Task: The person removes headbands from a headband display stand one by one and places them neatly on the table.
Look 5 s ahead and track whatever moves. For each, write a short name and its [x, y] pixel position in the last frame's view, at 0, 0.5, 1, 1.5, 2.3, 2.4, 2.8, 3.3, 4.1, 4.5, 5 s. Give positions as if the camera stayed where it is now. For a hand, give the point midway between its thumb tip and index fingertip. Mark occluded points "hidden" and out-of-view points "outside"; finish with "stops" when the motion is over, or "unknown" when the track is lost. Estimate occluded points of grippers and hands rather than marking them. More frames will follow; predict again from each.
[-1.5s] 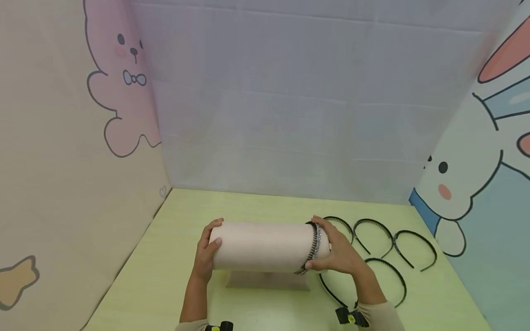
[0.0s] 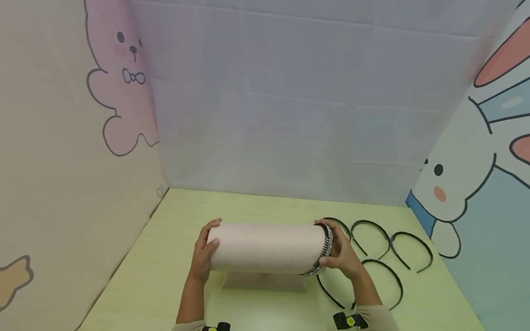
black toothed headband with silver rhinestones: [325, 247] [329, 248] [331, 250] [332, 254] [364, 273] [369, 277] [390, 287] [416, 297] [428, 297] [429, 295] [427, 292]
right hand: [319, 239] [322, 238] [327, 238] [332, 244] [374, 258] [380, 262] [400, 272] [423, 279] [432, 283] [433, 283] [428, 277]

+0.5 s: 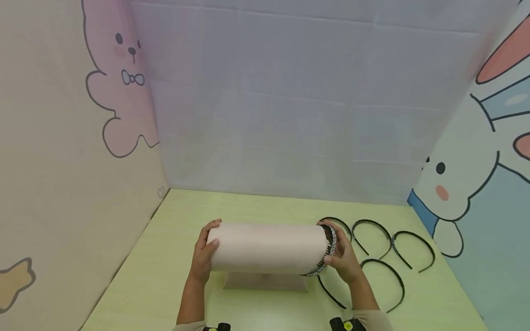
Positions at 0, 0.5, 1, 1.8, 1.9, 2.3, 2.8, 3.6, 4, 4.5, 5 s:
black toothed headband with silver rhinestones: [329, 248] [331, 250] [333, 254] [365, 274] [370, 277] [392, 288] [418, 297] [430, 297] [431, 294] [430, 291] [427, 290]
right hand: [322, 238] [327, 238] [332, 244] [375, 258] [381, 262] [401, 272] [425, 279] [434, 283] [435, 283] [430, 277] [426, 274]

